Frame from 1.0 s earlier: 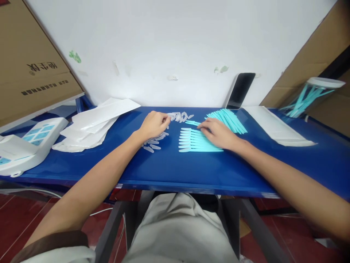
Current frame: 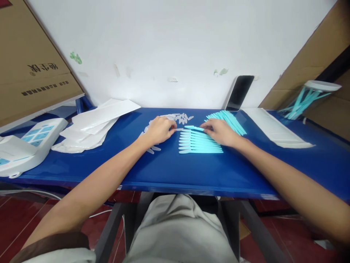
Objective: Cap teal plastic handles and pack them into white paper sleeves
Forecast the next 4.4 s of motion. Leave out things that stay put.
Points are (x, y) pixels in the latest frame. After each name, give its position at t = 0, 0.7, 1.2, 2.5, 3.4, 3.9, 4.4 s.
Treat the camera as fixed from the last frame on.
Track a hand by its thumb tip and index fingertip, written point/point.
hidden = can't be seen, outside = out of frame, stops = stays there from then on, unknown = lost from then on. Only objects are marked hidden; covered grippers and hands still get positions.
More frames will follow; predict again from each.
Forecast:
teal plastic handle: (200, 129) (202, 122) (202, 120) (201, 125) (200, 126) (201, 123) hidden
translucent plastic cap: (178, 129) (177, 126) (181, 117) (185, 124) (185, 126) (189, 122) hidden
left hand: (175, 129)/(176, 129) (173, 125)/(173, 128) (180, 118)/(178, 116) (184, 125)/(180, 123) (183, 126)/(186, 128) (173, 115)/(174, 117) (165, 125)/(166, 126)
right hand: (206, 130)/(200, 132) (205, 123)/(199, 122) (205, 121)/(204, 125) (204, 125)/(202, 126) (203, 126)/(200, 127) (203, 123)/(200, 125) (202, 125)/(199, 127)

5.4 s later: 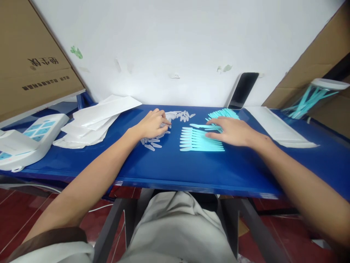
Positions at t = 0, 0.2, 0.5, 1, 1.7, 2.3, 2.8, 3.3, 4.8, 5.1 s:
translucent plastic cap: hidden hidden hidden hidden hidden (181, 131) (187, 122) (189, 126) (191, 123) (191, 124)
left hand: (167, 126)/(171, 126) (170, 128)/(173, 126) (171, 128)/(174, 127) (174, 129)/(177, 130) (176, 131)/(179, 131) (177, 128)/(179, 129) (188, 121)/(183, 121) (191, 127)/(187, 128) (179, 127)/(176, 133) (186, 131)/(188, 126)
right hand: (206, 133)/(207, 125) (211, 128)/(209, 127) (212, 127)/(207, 126) (209, 129)/(204, 129) (208, 129)/(210, 129) (210, 127)/(208, 130) (199, 128)/(199, 131) (198, 128)/(199, 132) (206, 126)/(199, 127) (207, 126)/(198, 124)

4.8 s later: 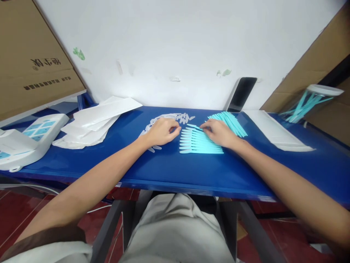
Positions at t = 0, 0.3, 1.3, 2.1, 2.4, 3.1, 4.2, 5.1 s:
left hand: (179, 129)/(176, 135) (186, 133)/(188, 128) (185, 131)/(186, 128) (189, 154)/(191, 138) (188, 153)/(193, 132) (188, 153)/(190, 128) stops
right hand: (206, 129)/(199, 129) (206, 128)/(197, 126) (200, 124)/(196, 124) (194, 152)/(198, 147) (194, 153)/(191, 131) (197, 154)/(190, 131) stops

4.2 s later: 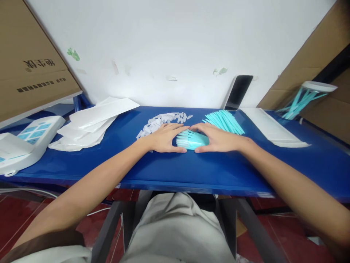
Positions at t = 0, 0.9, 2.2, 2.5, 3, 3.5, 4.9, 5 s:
left hand: (187, 152)/(188, 127) (188, 152)/(190, 128) (188, 151)/(187, 135) (188, 151)/(187, 135) (187, 145)/(187, 133) (187, 144)/(187, 130) (186, 141)/(186, 138) (187, 141)/(187, 139)
right hand: (194, 153)/(187, 131) (195, 152)/(187, 131) (194, 150)/(187, 137) (194, 150)/(187, 139) (193, 149)/(187, 137) (192, 148)/(185, 136) (193, 143)/(188, 137) (193, 143)/(189, 137)

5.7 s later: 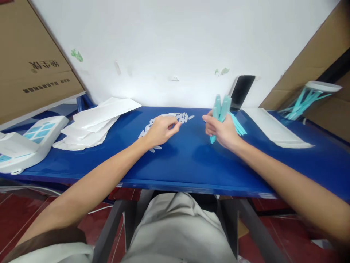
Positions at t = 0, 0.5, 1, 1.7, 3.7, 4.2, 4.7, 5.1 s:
bunch of capped teal handles: (219, 117) (216, 119) (215, 120) (212, 121) (216, 121) (215, 123) (216, 123) (214, 124)
white padded sleeve: (108, 113) (108, 113) (108, 113) (108, 113) (108, 113) (108, 113) (108, 113) (107, 104)
left hand: (181, 123)/(173, 131) (182, 124)/(173, 135) (182, 126)/(175, 135) (182, 126)/(177, 135) (324, 154)/(326, 158) unknown
right hand: (201, 117)/(210, 121) (200, 117)/(208, 122) (201, 117)/(207, 121) (196, 124)/(206, 128) (199, 121)/(210, 126) (197, 125)/(208, 129) (198, 122)/(210, 128) (196, 124)/(208, 133)

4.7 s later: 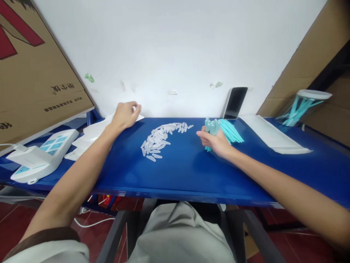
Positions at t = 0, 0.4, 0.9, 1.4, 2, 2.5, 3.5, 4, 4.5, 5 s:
bunch of capped teal handles: (211, 133) (209, 135) (204, 145) (197, 142) (192, 149) (195, 144) (198, 142) (199, 140) (201, 139) (190, 137)
white padded sleeve: (107, 126) (114, 118) (158, 97) (171, 116) (168, 112) (159, 106) (159, 104) (159, 104) (158, 111) (145, 108)
left hand: (144, 108)/(141, 115) (125, 120)/(118, 121) (149, 95)/(149, 106) (163, 112)/(168, 116) (167, 110)/(183, 116) (167, 114)/(186, 119) (187, 129)/(189, 124) (188, 126)/(189, 120) (193, 133)/(196, 126) (188, 124)/(184, 126)
right hand: (195, 133)/(206, 138) (193, 135)/(205, 143) (199, 146)/(206, 147) (202, 144)/(200, 144) (196, 148)/(194, 148) (195, 147)/(195, 148) (196, 149)/(200, 151) (196, 145)/(199, 148) (196, 143)/(196, 145) (188, 139)/(190, 139)

